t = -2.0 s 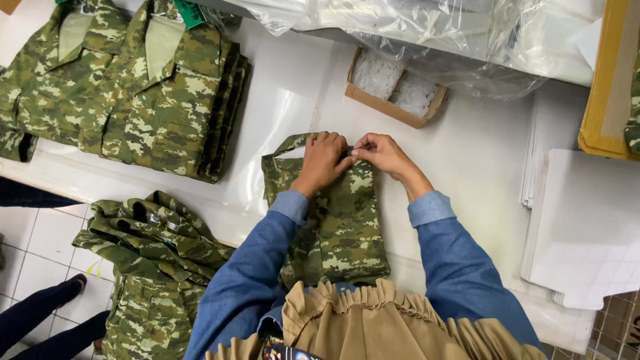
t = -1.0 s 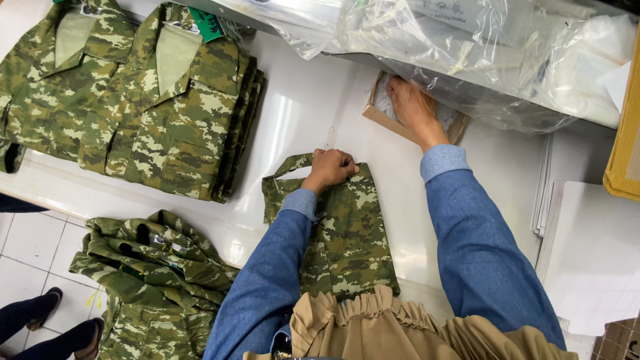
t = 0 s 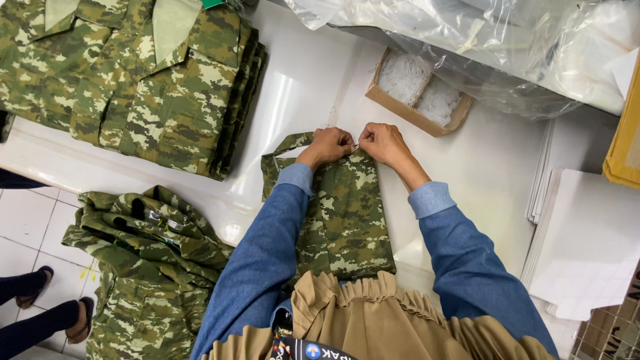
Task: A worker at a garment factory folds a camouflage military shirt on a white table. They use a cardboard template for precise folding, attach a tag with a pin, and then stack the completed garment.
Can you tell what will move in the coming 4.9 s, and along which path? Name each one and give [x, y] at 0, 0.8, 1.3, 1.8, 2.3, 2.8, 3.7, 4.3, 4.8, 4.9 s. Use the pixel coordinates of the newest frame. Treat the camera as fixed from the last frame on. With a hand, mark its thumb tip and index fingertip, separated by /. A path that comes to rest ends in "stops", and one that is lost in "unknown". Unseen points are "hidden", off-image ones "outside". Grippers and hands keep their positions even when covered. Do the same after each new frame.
camouflage shirt: [335, 208] [335, 207] [337, 208] [347, 213] [320, 198] [326, 199] [325, 198] [314, 208] [336, 207] [362, 218]
left hand: [360, 152]/[354, 154] [357, 156]/[354, 156] [355, 154]/[349, 150] [301, 255]/[310, 257] [313, 281]/[324, 281] [308, 132]/[317, 121] [332, 190]/[332, 182] [286, 208]/[259, 187] [291, 235]/[278, 224] [311, 236]/[300, 222]
right hand: [359, 146]/[362, 145] [354, 144]/[355, 139] [359, 155]/[356, 147] [373, 222]/[373, 200] [314, 236]/[310, 220] [344, 190]/[348, 197] [351, 186]/[353, 193] [318, 193]/[328, 163] [382, 232]/[398, 209] [419, 243]/[431, 215]

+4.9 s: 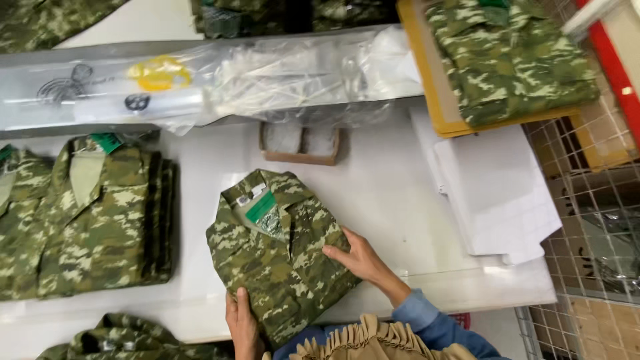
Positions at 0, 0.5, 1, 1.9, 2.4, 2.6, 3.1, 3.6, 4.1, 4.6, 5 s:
camouflage shirt: [282, 252] [565, 23] [517, 42] hidden hidden hidden hidden hidden [479, 108] stops
camouflage shirt: [125, 345] [125, 345] [125, 345] [125, 345] [125, 345] outside outside [333, 323] [333, 266] [332, 268] [336, 259]
yellow ribbon: hidden hidden hidden outside outside outside outside [392, 259] [325, 190] [377, 229] hidden
left hand: [243, 288]/[237, 282] [505, 37]/[479, 38] [476, 60]/[462, 60] outside outside outside outside outside [312, 249]/[297, 228] [313, 246]/[298, 226] [307, 233]/[299, 212]
right hand: [328, 249]/[340, 224] [633, 7]/outside [566, 28]/[575, 22] outside outside outside outside [431, 240]/[444, 243] [348, 209]/[345, 196] [379, 225]/[377, 228] [400, 248]/[403, 231]

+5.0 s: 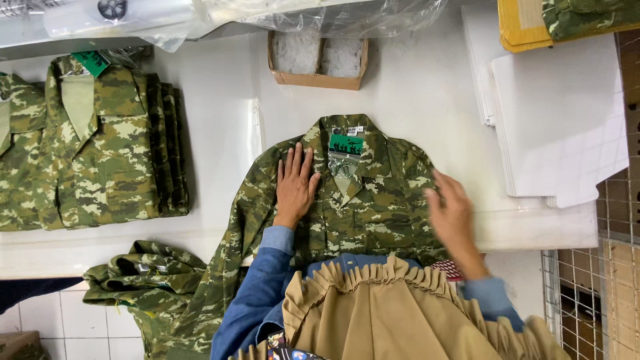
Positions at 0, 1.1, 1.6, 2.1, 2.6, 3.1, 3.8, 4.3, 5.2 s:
camouflage shirt: [350, 205] [348, 222] [459, 220] [562, 176] [364, 185] [339, 182] [345, 189] stops
left hand: [320, 180]/[311, 155] [254, 203]/[253, 215] [282, 141]/[278, 136] [166, 97]/[154, 93] [230, 182]/[222, 160] [263, 216]/[258, 193] [258, 157]/[252, 149] [326, 116]/[321, 79] [247, 79]/[191, 60]

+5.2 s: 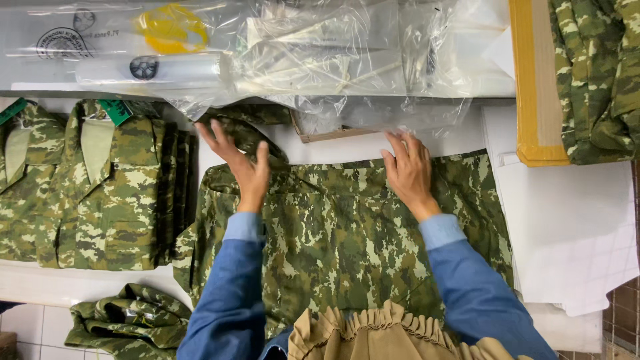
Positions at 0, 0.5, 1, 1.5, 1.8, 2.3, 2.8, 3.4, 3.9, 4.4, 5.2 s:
camouflage shirt: [350, 240] [355, 229] [356, 228] [356, 245] [348, 244] [345, 240] [335, 249] [325, 235] [347, 236] stops
left hand: [263, 141]/[212, 125] [299, 162]/[294, 134] [307, 235]/[297, 209] [287, 249]/[266, 227] [205, 302]/[206, 302] [196, 291]/[195, 296] [180, 275]/[181, 287] [200, 297]/[187, 294] [281, 249]/[272, 224] [360, 264]/[353, 236] [472, 325]/[470, 290]
right hand: [383, 154]/[388, 137] [446, 143]/[461, 147] [444, 223]/[463, 198] [433, 250]/[455, 225] [436, 250]/[457, 224] [435, 247]/[457, 221] [441, 239]/[468, 219] [200, 209]/[197, 181] [441, 241]/[464, 221] [518, 257]/[541, 242] [500, 225]/[534, 203]

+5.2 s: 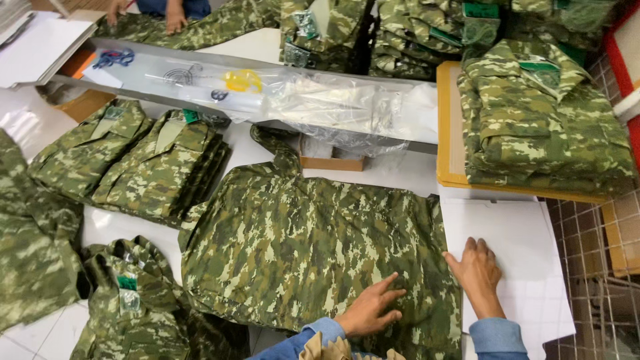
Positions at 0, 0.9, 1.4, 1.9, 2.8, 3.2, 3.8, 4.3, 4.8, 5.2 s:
camouflage shirt: [320, 250] [320, 250] [320, 250] [320, 250] [320, 250] [320, 250] [331, 236] [324, 229] [343, 244] [331, 243]
white cardboard template: [505, 265] [509, 261] [507, 232] [505, 244] [306, 268] [361, 268] [298, 252] [286, 249] [288, 261] [272, 249]
right hand: [443, 257]/[472, 245] [456, 239]/[480, 231] [505, 234]/[512, 247] [458, 231]/[470, 194] [332, 261]/[339, 251] [366, 261]/[375, 258] [325, 240]/[330, 231] [311, 240]/[316, 231] [314, 252]/[331, 243] [317, 266]/[319, 266]

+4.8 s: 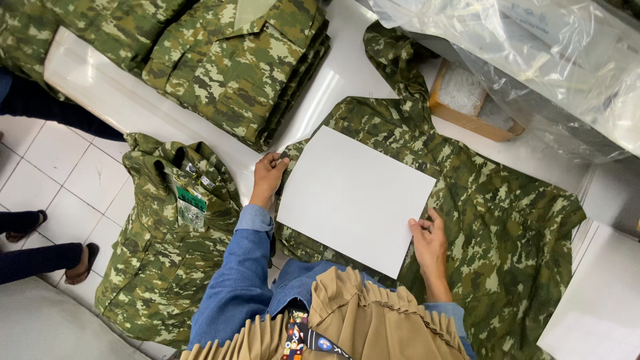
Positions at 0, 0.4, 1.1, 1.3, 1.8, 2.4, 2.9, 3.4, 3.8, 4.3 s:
camouflage shirt: [438, 215] [435, 218] [435, 218] [435, 218] [435, 218] [441, 205] [434, 218] [431, 235] [423, 235] [420, 233]
white cardboard template: [355, 200] [359, 194] [360, 189] [358, 190] [360, 191] [351, 187] [323, 165] [321, 185] [319, 182] [314, 182]
left hand: [289, 162]/[287, 160] [335, 192]/[327, 169] [363, 209]/[362, 180] [368, 210]/[369, 184] [379, 220]/[378, 187] [372, 209]/[370, 174] [370, 210]/[370, 179] [358, 208]/[347, 198] [346, 188]/[353, 176] [344, 175]/[337, 179]
right hand: [415, 226]/[433, 217] [408, 236]/[409, 236] [406, 235]/[406, 237] [406, 234]/[408, 234] [398, 266]/[405, 246] [407, 124]/[415, 109] [426, 251]/[413, 246] [397, 291]/[414, 274] [348, 208]/[362, 195] [348, 236]/[353, 236]

